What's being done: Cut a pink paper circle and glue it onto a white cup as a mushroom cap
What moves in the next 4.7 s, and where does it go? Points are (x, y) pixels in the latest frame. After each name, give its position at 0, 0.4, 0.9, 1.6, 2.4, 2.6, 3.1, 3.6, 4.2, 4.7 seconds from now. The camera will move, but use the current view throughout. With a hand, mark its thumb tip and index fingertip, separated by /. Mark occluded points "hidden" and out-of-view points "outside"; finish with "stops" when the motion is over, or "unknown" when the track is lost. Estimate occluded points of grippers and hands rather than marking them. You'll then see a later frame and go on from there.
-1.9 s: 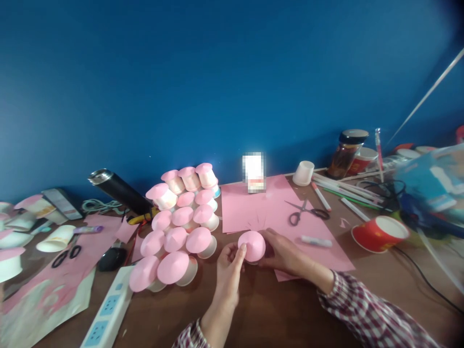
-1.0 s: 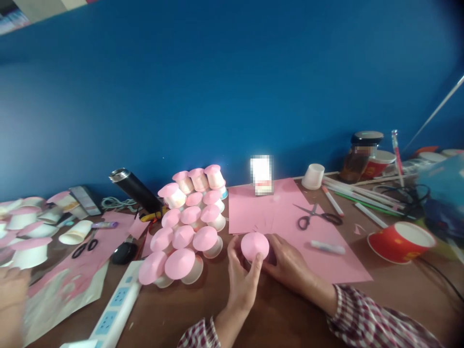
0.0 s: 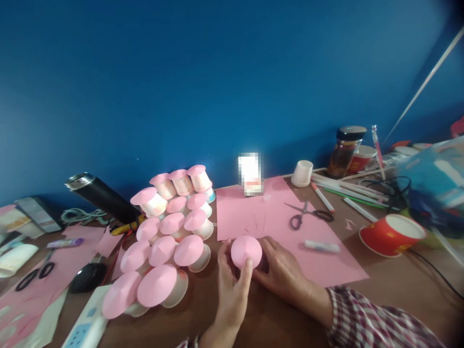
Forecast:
white cup with pink mushroom cap: (246, 252) (246, 252) (255, 240) (183, 191) (173, 195) stops
left hand: (246, 257)/(230, 240) (246, 259)/(229, 241) (244, 259)/(231, 244) (259, 274)/(255, 257) (259, 268)/(258, 255) (260, 268)/(258, 255) (260, 270)/(258, 255) (256, 279)/(251, 252) (254, 271)/(256, 253) (252, 271)/(257, 250)
right hand: (253, 266)/(252, 248) (252, 266)/(252, 246) (257, 252)/(259, 236) (181, 204)/(188, 188) (168, 202)/(177, 187) (169, 205)/(177, 188) (179, 208)/(184, 196) (260, 268)/(250, 252) (259, 295)/(247, 278) (266, 288)/(254, 271)

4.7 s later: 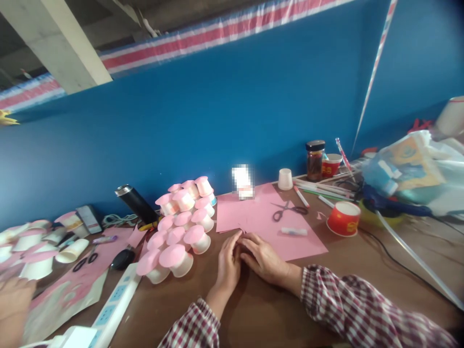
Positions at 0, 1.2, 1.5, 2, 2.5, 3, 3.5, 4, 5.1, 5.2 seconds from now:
white and blue glue stick: (294, 231) (294, 231) (294, 231) (294, 231) (291, 231) (263, 232) (242, 241) (245, 244) (246, 236) (246, 236)
left hand: (237, 247)/(241, 232) (234, 240)/(238, 235) (232, 239)/(236, 236) (232, 242)/(237, 243) (238, 247)/(243, 248) (249, 251)/(251, 244) (243, 239)/(245, 237) (249, 245)/(249, 237) stops
right hand: (244, 254)/(235, 242) (242, 253)/(235, 239) (242, 260)/(234, 237) (250, 264)/(238, 241) (294, 230)/(291, 227) (265, 233)/(264, 235) (253, 228)/(248, 220) (258, 201)/(253, 203) (248, 220)/(245, 221) (248, 221)/(245, 221)

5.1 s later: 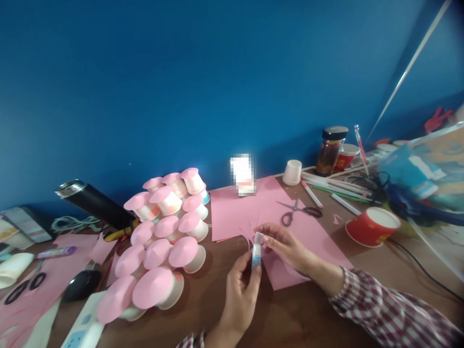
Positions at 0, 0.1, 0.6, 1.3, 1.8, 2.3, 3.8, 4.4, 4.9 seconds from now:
white and blue glue stick: (257, 254) (256, 254) (257, 254) (255, 256) (253, 256) (258, 254) (334, 199) stops
clear glue stick cap: (259, 238) (258, 238) (258, 238) (256, 244) (254, 247) (255, 243) hidden hidden hidden
left hand: (261, 265)/(258, 250) (261, 266)/(258, 248) (262, 267)/(260, 249) (260, 265)/(257, 256) (259, 265)/(257, 259) (261, 265)/(255, 254) (267, 272)/(263, 259) stops
right hand: (261, 236)/(255, 233) (261, 237)/(254, 233) (262, 238)/(255, 233) (257, 249)/(253, 241) (256, 251)/(251, 243) (257, 255)/(251, 241) (348, 218)/(341, 195) (287, 172)/(305, 160) (290, 174)/(299, 168)

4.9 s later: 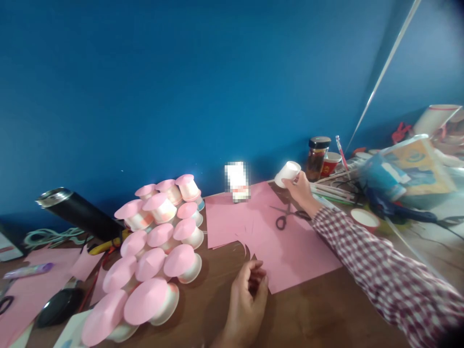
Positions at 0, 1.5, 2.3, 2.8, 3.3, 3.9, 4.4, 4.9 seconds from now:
stack of white paper cups: (288, 174) (285, 312) (293, 304) (279, 180) stops
white paper cup: hidden (251, 271) (251, 271) (251, 271) (251, 271) (251, 272) (233, 271) (233, 271)
left hand: (266, 277)/(263, 265) (270, 328)/(274, 331) (269, 313)/(287, 327) (285, 331)/(294, 298) (291, 344)/(299, 304) (290, 336)/(297, 305) (293, 340)/(299, 309) (294, 342)/(300, 309)
right hand: (283, 180)/(290, 174) (258, 278)/(246, 261) (299, 321)/(275, 276) (274, 189)/(282, 183) (278, 187)/(286, 184) (258, 264)/(248, 237) (256, 238)/(249, 225) (251, 241)/(250, 230)

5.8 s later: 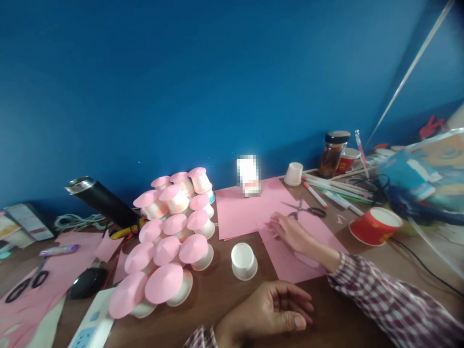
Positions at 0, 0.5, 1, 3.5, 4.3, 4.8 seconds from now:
left hand: (309, 330)/(312, 299) (308, 329)/(313, 300) (303, 311)/(308, 294) (283, 274)/(305, 265) (276, 269)/(309, 273) (292, 303)/(297, 303)
right hand: (274, 220)/(272, 228) (266, 233)/(269, 229) (281, 240)/(271, 238) (288, 341)/(263, 276) unknown

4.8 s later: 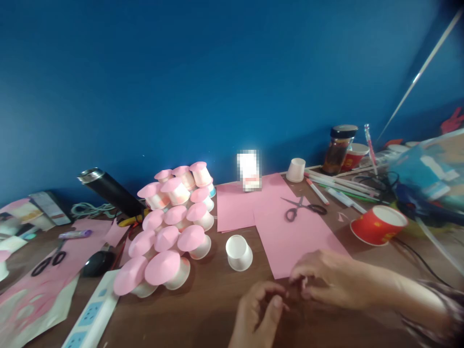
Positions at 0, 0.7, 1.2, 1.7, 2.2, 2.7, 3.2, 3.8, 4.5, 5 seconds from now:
white paper cup: (239, 252) (242, 241) (259, 228) (255, 233) (255, 234) (240, 234) (240, 235) (255, 242) (249, 241) (252, 243)
left hand: (280, 293)/(286, 294) (249, 244)/(232, 229) (259, 247)/(244, 221) (249, 241)/(239, 221) (256, 245)/(244, 226) (230, 234)/(240, 230) (226, 232)/(241, 230) (245, 239)/(251, 227) (241, 237)/(251, 225) (243, 239)/(249, 228)
right hand: (305, 284)/(300, 284) (265, 252)/(262, 251) (275, 232)/(275, 220) (269, 245)/(264, 237) (267, 248)/(264, 248) (269, 244)/(264, 239) (271, 245)/(265, 239) (269, 246)/(262, 239) (273, 232)/(271, 226) (304, 250)/(300, 239)

